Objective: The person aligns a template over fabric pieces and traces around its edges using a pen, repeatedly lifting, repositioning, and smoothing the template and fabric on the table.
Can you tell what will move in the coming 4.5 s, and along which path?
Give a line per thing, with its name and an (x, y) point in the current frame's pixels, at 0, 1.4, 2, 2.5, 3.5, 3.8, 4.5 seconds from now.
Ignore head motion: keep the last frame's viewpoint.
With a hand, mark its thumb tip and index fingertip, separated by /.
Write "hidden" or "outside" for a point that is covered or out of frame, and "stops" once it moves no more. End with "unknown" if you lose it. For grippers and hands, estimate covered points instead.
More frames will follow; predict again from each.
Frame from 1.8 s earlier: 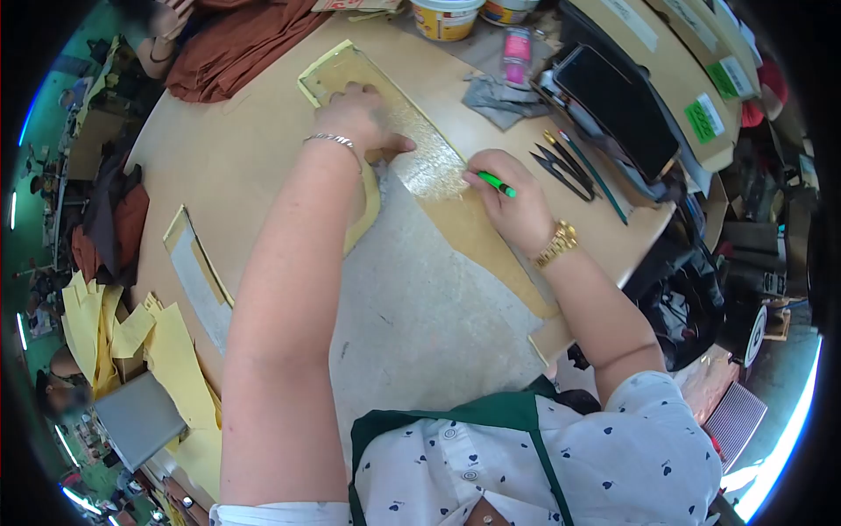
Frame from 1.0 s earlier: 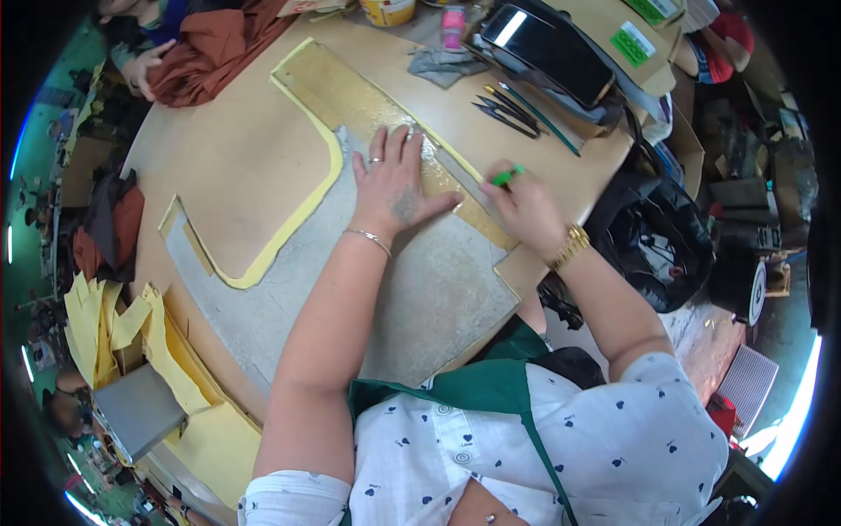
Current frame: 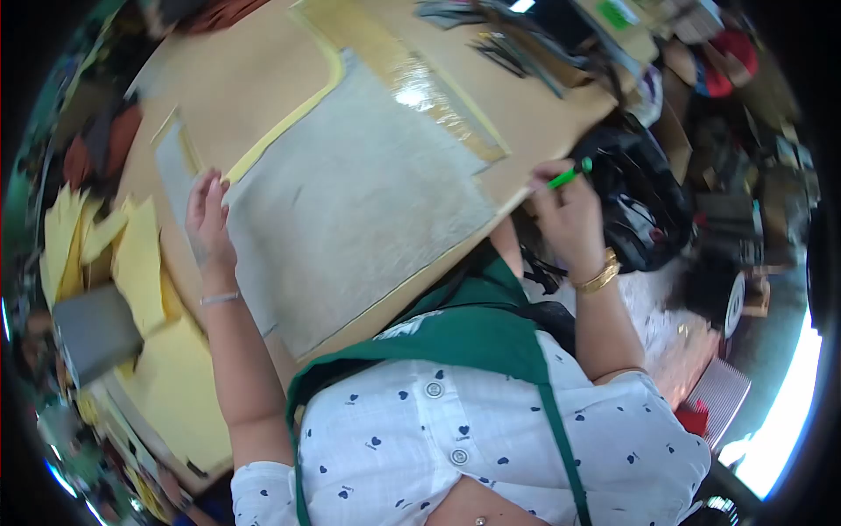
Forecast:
grey cardboard template: (348, 197) (318, 225) (320, 222) (361, 206) (382, 141) (372, 127) (388, 142)
green pen: (566, 176) (481, 93) (503, 94) (505, 115) hidden hidden (521, 86)
yellow fabric piece: (282, 128) (282, 128) (282, 128) (291, 140) (260, 487) (304, 520) outside
left hand: (217, 178)/(215, 167) (223, 311)/(211, 304) (230, 330)/(219, 311) (234, 309)/(215, 307) (189, 490)/(176, 472) outside outside
right hand: (537, 183)/(537, 172) (473, 111)/(482, 107) (480, 110)/(496, 112) (492, 122)/(506, 116) (494, 101)/(516, 92) (494, 104)/(524, 89) (500, 100)/(517, 82)

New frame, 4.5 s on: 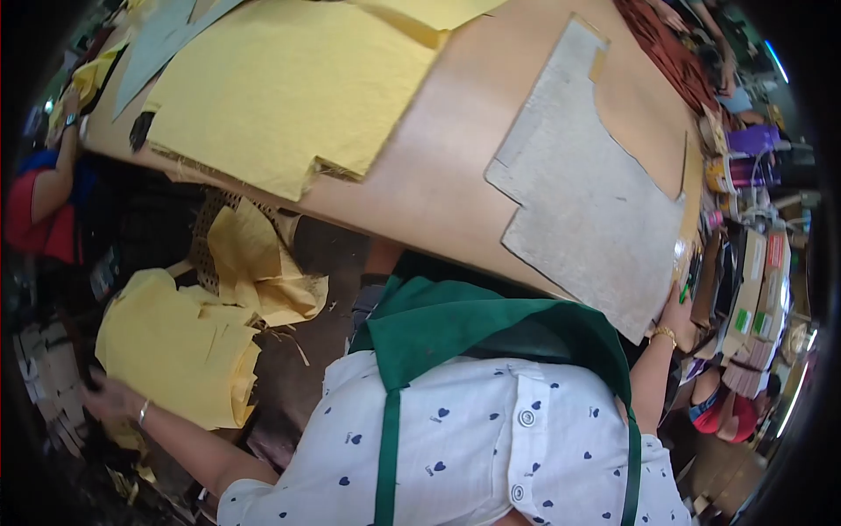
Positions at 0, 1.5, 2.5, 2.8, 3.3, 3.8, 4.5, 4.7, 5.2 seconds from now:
yellow fabric piece: (296, 92) (259, 79) (248, 72) (243, 70) (322, 66) (322, 66) (290, 23) (207, 54) (134, 65)
left hand: (90, 365)/(79, 373) outside outside outside (348, 261)/(339, 252) (467, 156)/(446, 151) outside (139, 26)/outside unknown

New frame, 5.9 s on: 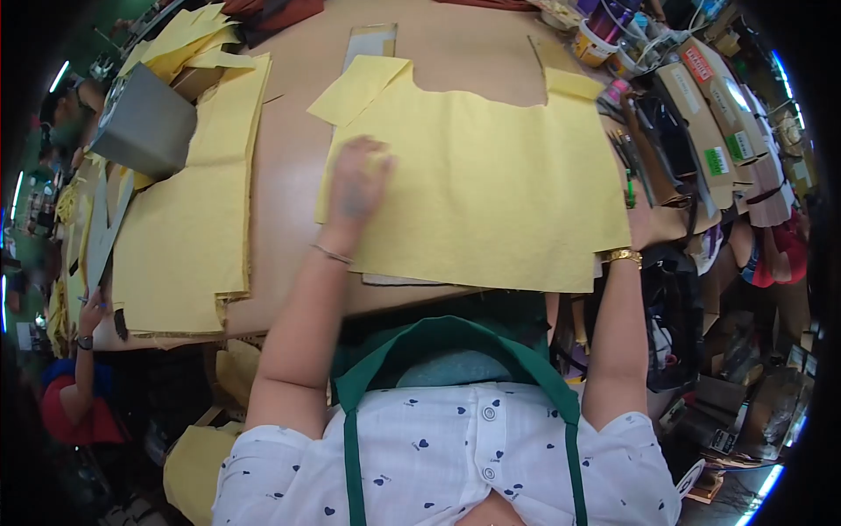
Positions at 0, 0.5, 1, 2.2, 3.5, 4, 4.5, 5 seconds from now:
grey cardboard template: (372, 43) (374, 41) (381, 89) (381, 89) (380, 78) (377, 121) (645, 85) (697, 126)
green pen: (629, 192) (629, 191) (581, 166) (541, 147) (622, 161) (634, 155) (791, 217) (731, 259)
yellow fabric piece: (480, 191) (471, 185) (444, 208) (460, 200) (463, 189) (426, 214) (435, 208) (443, 203)
left hand: (395, 163)/(383, 149) (353, 170)/(321, 160) (370, 211)/(355, 189) (448, 196)/(431, 150) (441, 184)/(427, 139) (394, 242)/(378, 189) unknown
right hand: (612, 192)/(622, 193) (619, 188)/(622, 197) (578, 170)/(586, 170) (547, 155)/(549, 146) (612, 167)/(622, 165) (614, 160)/(613, 159) (764, 176)/(769, 170) (721, 216)/(723, 218)

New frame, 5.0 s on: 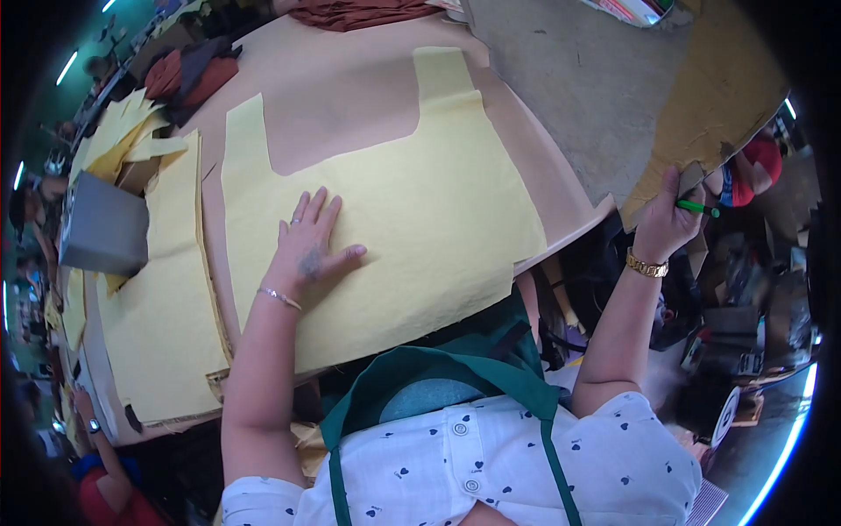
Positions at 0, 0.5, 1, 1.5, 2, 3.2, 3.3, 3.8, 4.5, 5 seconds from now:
grey cardboard template: (591, 92) (619, 99) (638, 108) (603, 86) (546, 92) (479, 160) (455, 178) (363, 225) (366, 220) (366, 215)
green pen: (695, 208) (693, 220) (682, 234) (675, 237) (687, 233) (773, 313) (758, 295) (541, 131) (499, 130) (505, 141)
yellow fabric piece: (388, 237) (413, 225) (407, 218) (433, 213) (386, 213) (319, 253) (312, 157) stops
left hand: (364, 254)/(333, 200) (445, 270)/(424, 213) (436, 241)/(418, 191) (462, 123)/(438, 97) (349, 201)/(312, 175) (279, 172)/(250, 161) (264, 172)/(248, 157) (226, 256)/(218, 236) (252, 246)/(225, 237) (244, 223)/(229, 226)
right hand: (672, 166)/(676, 167) (671, 182)/(674, 179) (663, 195)/(668, 186) (659, 200)/(663, 191) (670, 199)/(677, 194) (759, 298)/(757, 272) (748, 283)/(746, 258) (519, 142)/(527, 127) (488, 144)/(507, 130) (486, 161)/(514, 148)

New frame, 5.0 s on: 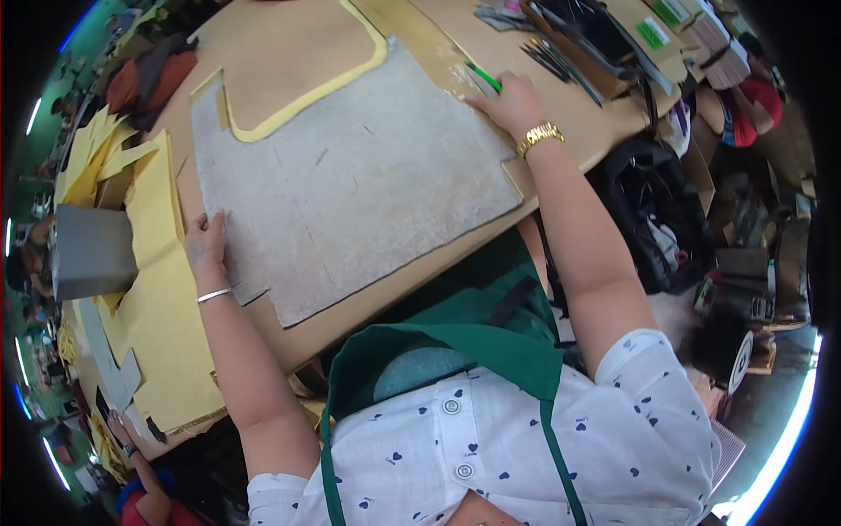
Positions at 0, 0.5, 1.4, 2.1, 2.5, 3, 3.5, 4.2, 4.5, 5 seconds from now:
grey cardboard template: (348, 178) (350, 178) (337, 183) (335, 187) (333, 186) (328, 179) (333, 178) (334, 178) (342, 173) (359, 167)
green pen: (486, 79) (472, 65) (473, 64) (480, 64) (479, 63) (478, 67) (477, 66) (483, 70) (483, 64) (443, 27)
left hand: (221, 210)/(208, 216) (226, 211)/(199, 217) (234, 218)/(209, 213) (236, 217)/(200, 212) (236, 218)/(202, 215) (222, 222)/(204, 225) (224, 223)/(207, 220) (217, 227)/(207, 223) (218, 227)/(208, 223) (253, 139)/(244, 125)
right hand: (468, 102)/(498, 85) (457, 91)/(488, 73) (456, 84)/(484, 66) (459, 83)/(488, 75) (459, 83)/(489, 75) (459, 85)/(489, 74) (460, 87)/(489, 72) (468, 91)/(486, 80) (471, 83)/(484, 80) (437, 40)/(450, 43)

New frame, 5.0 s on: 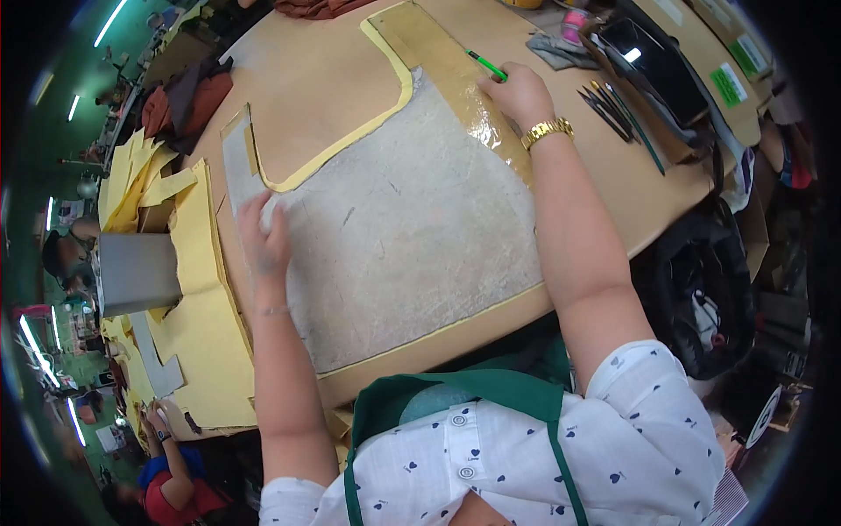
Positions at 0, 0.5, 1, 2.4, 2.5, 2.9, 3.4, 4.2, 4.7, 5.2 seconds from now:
grey cardboard template: (394, 230) (422, 194) (416, 196) (418, 198) (417, 196) (418, 196) (387, 233) (380, 248) (380, 251) (360, 251)
green pen: (488, 66) (483, 69) (485, 62) (474, 70) (474, 71) (473, 71) (478, 69) (550, 145) (556, 146) (564, 137)
left hand: (280, 206)/(271, 190) (403, 83)/(394, 63) (400, 81)/(387, 56) (394, 66)/(383, 50) (395, 65)/(383, 50) (397, 63)/(381, 49) (230, 237)/(229, 228) (267, 293)/(254, 286) (273, 296)/(254, 286) (278, 301)/(260, 290)
right hand: (481, 84)/(497, 85) (488, 89)/(492, 85) (483, 91)/(493, 79) (486, 87)/(486, 70) (485, 87)/(485, 70) (484, 88)/(484, 70) (481, 88)/(491, 73) (542, 171)/(549, 159) (545, 177)/(551, 161) (553, 167)/(555, 151)

